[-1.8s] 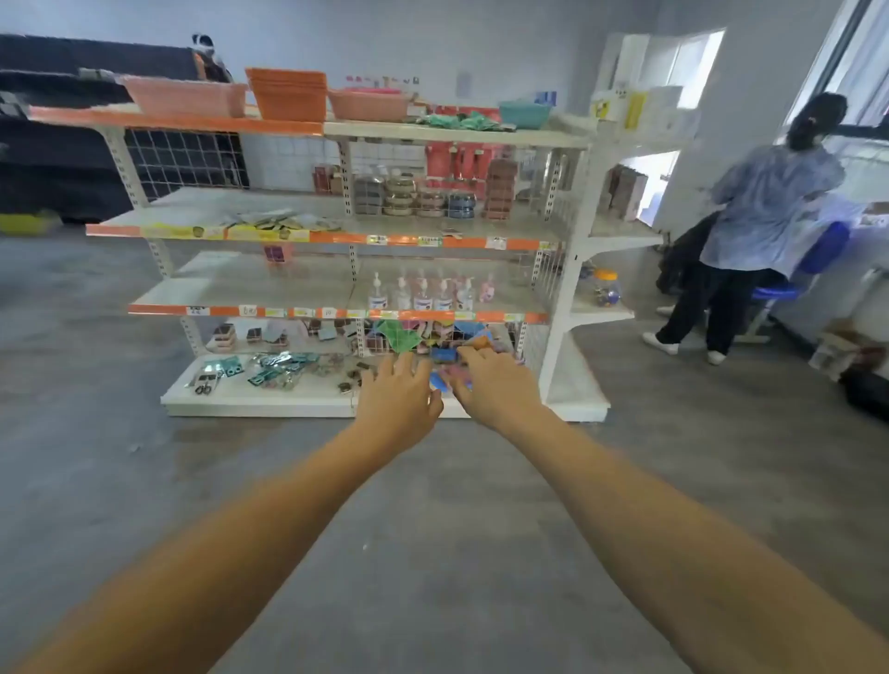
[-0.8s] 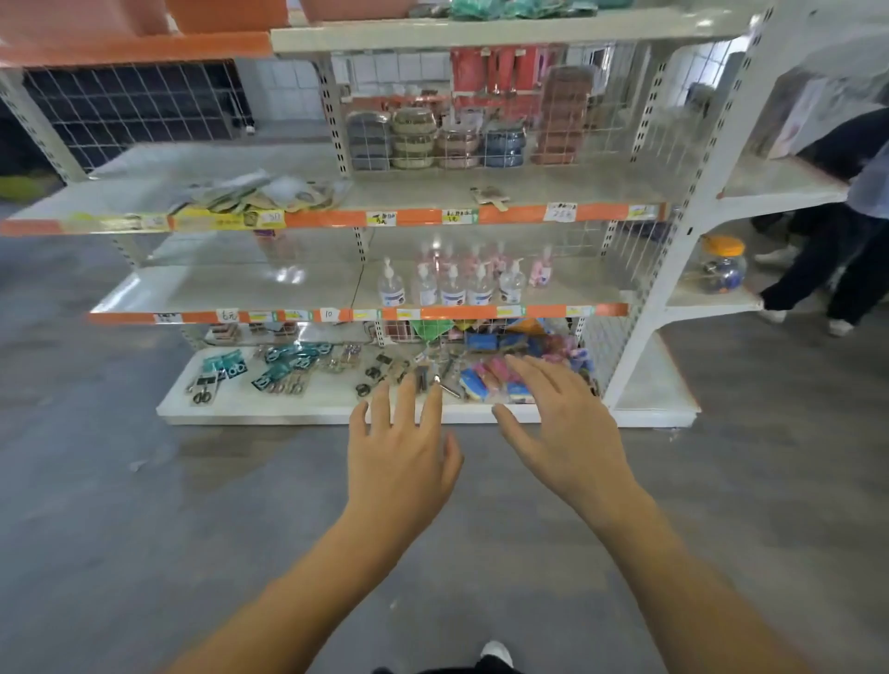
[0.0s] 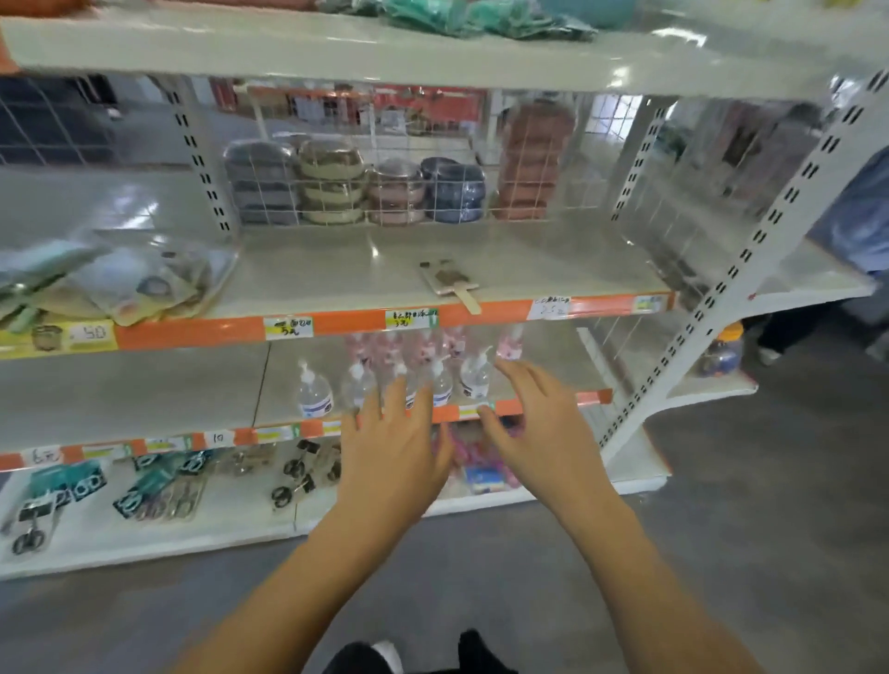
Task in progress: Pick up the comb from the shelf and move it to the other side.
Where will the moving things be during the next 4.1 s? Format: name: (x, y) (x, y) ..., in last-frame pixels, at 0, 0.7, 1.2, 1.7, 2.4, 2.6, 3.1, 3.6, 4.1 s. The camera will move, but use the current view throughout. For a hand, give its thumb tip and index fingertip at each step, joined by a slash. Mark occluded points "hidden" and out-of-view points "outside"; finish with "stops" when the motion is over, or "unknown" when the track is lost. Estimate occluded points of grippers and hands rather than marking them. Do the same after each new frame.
cream square hand mirror in packaging: (450, 279) (450, 279) (447, 270) (317, 295) outside outside outside outside outside
left hand: (443, 427)/(420, 397) (423, 313)/(404, 313) (408, 296)/(386, 292) (277, 342)/(250, 344) outside outside outside outside outside
right hand: (484, 409)/(498, 364) (442, 289)/(452, 271) (431, 288)/(441, 278) (313, 312)/(312, 287) outside outside outside outside outside

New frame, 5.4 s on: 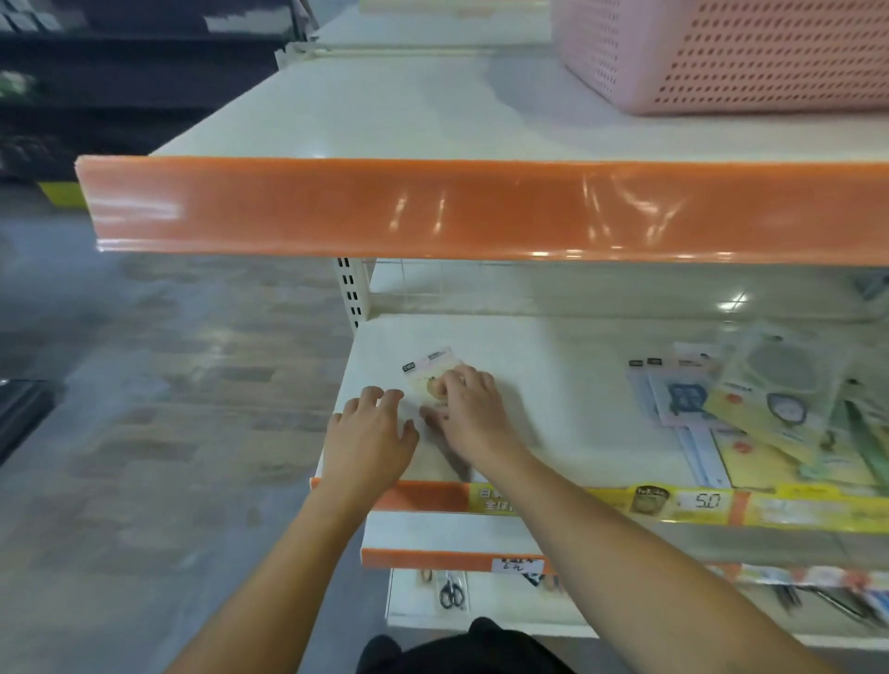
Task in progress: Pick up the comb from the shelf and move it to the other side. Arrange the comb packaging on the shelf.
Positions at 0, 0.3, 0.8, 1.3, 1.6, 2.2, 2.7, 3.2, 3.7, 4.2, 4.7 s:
green oval mirror in yellow packet: (775, 389) (775, 389) (775, 389) (775, 389) (775, 389) (775, 389) (775, 389) (728, 389) (724, 391) (718, 387) (867, 432)
left hand: (408, 420)/(398, 392) (427, 415)/(416, 388) (579, 439)/(574, 401) (786, 509)/(777, 458) outside (834, 489)/(816, 449) (761, 423)/(737, 392) (733, 415)/(712, 390) (751, 417)/(727, 393) (744, 415)/(725, 391) (888, 473)/(869, 443)
right hand: (421, 409)/(441, 395) (457, 407)/(466, 378) (611, 446)/(625, 423) (829, 520)/(846, 494) outside outside (805, 429)/(809, 408) (772, 430)/(767, 405) (746, 425)/(781, 382) (788, 429)/(784, 407) outside

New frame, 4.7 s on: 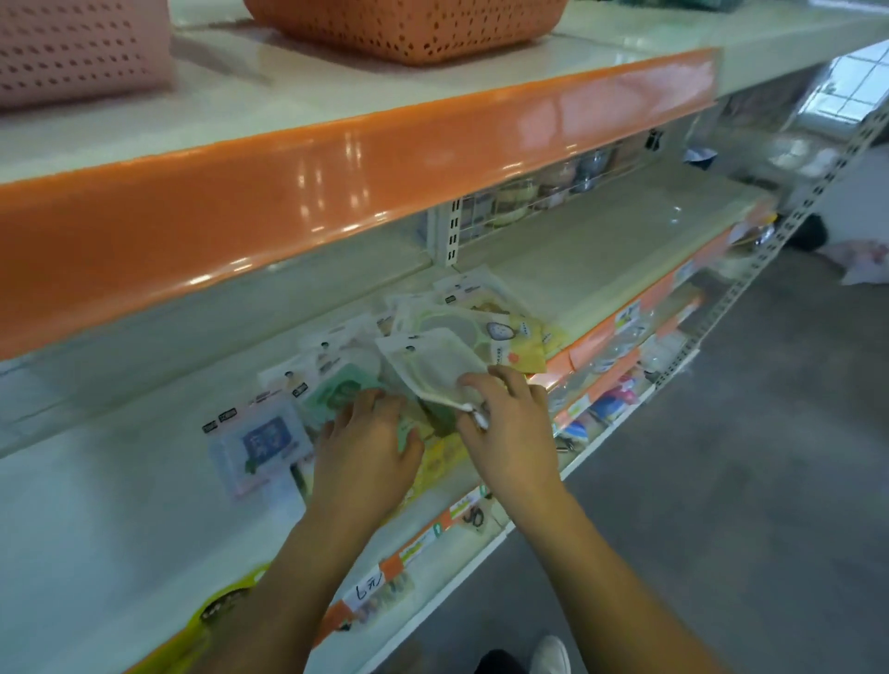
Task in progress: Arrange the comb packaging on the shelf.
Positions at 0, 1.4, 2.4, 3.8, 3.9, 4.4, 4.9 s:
green oval mirror in yellow packet: (439, 370) (564, 291) (533, 291) (543, 288) stops
left hand: (413, 432)/(403, 406) (572, 319)/(554, 299) (555, 287)/(532, 274) (466, 411)/(430, 410) (446, 430)/(408, 426) (366, 509)/(329, 497) (335, 507)/(295, 494)
right hand: (463, 416)/(459, 387) (618, 300)/(611, 285) (566, 293)/(562, 275) (472, 383)/(447, 353) (458, 398)/(435, 368) (387, 471)/(367, 430) (358, 451)/(346, 412)

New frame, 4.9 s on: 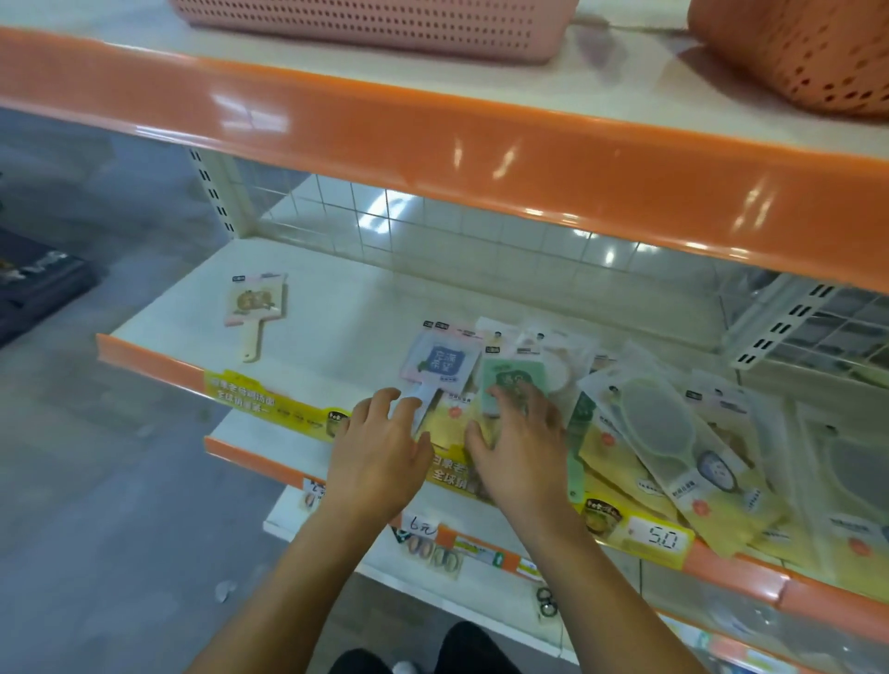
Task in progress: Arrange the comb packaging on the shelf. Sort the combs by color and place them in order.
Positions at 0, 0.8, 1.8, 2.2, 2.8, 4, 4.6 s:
mint green square hand mirror in packaging: (513, 384) (509, 376) (272, 308) (227, 304) (202, 313) (210, 313) (210, 313)
left hand: (425, 435)/(415, 402) (432, 386)/(424, 366) (192, 329)/(193, 308) (157, 334)/(154, 318) (133, 328)/(129, 309) (342, 378)/(356, 351) (381, 380)/(385, 351)
right hand: (473, 419)/(495, 388) (471, 396)/(503, 363) (236, 327)/(264, 300) (196, 325)/(219, 299) (176, 337)/(195, 313) (372, 387)/(384, 363) (411, 384)/(434, 361)

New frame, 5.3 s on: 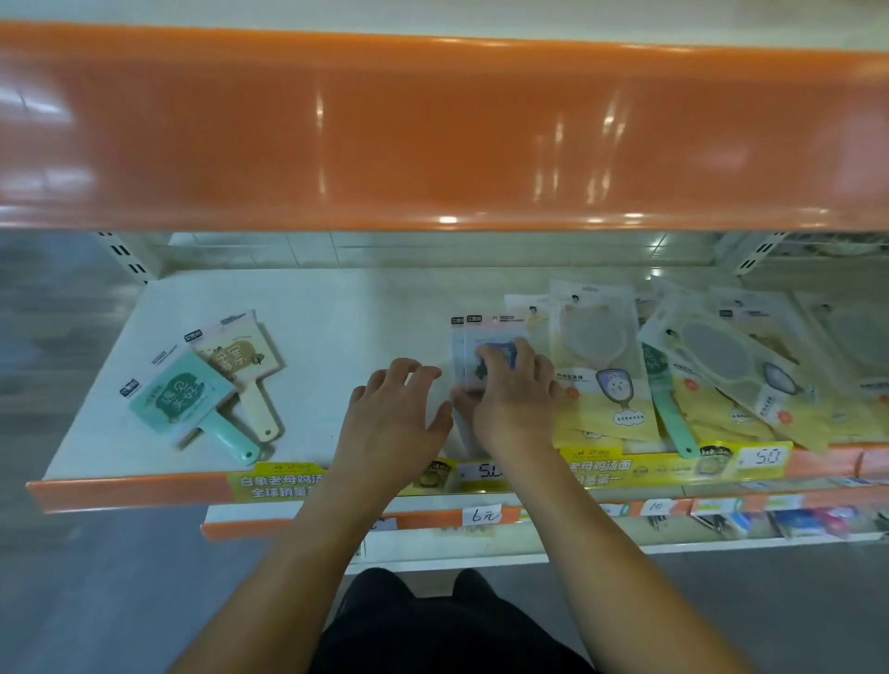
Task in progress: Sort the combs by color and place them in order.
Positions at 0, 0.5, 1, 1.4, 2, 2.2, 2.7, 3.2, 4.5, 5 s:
blue square hand mirror in packaging: (496, 354) (508, 341) (559, 357) (524, 374) (390, 374) (325, 367) (222, 363) (225, 359) stops
left hand: (447, 399)/(436, 366) (460, 397)/(449, 365) (522, 403)/(510, 372) (501, 433)/(480, 398) (341, 439)/(321, 402) (259, 436)/(243, 400) (128, 438)/(133, 411) (120, 434)/(119, 411) (381, 443)/(383, 398) (544, 442)/(539, 397)
right hand: (457, 383)/(481, 345) (482, 374)/(499, 338) (544, 395)/(555, 365) (515, 405)/(517, 375) (369, 418)/(383, 376) (293, 410)/(310, 370) (181, 403)/(199, 365) (178, 399)/(199, 360) (419, 430)/(432, 407) (579, 425)/(583, 402)

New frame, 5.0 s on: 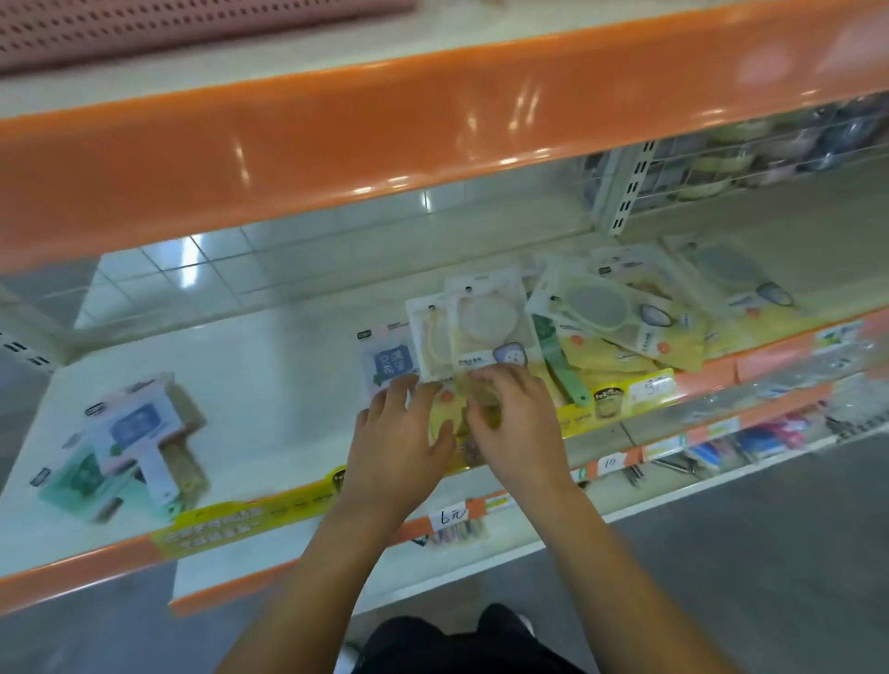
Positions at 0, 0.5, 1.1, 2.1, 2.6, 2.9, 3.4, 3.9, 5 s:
green oval mirror in yellow packet: (621, 313) (621, 313) (621, 313) (588, 309) (579, 311) (590, 298) (640, 271) (728, 253) (720, 274)
left hand: (445, 423)/(436, 384) (527, 412)/(510, 373) (565, 360)/(547, 334) (625, 339)/(586, 325) (606, 330)/(570, 321) (595, 329)/(568, 313) (605, 323)/(587, 296) (683, 297)/(664, 274) (721, 299)/(688, 287)
right hand: (474, 400)/(475, 378) (549, 404)/(546, 385) (581, 364)/(577, 347) (608, 337)/(604, 294) (603, 342)/(595, 301) (609, 327)/(613, 295) (646, 292)/(651, 262) (739, 270)/(745, 244) (731, 280)/(731, 255)

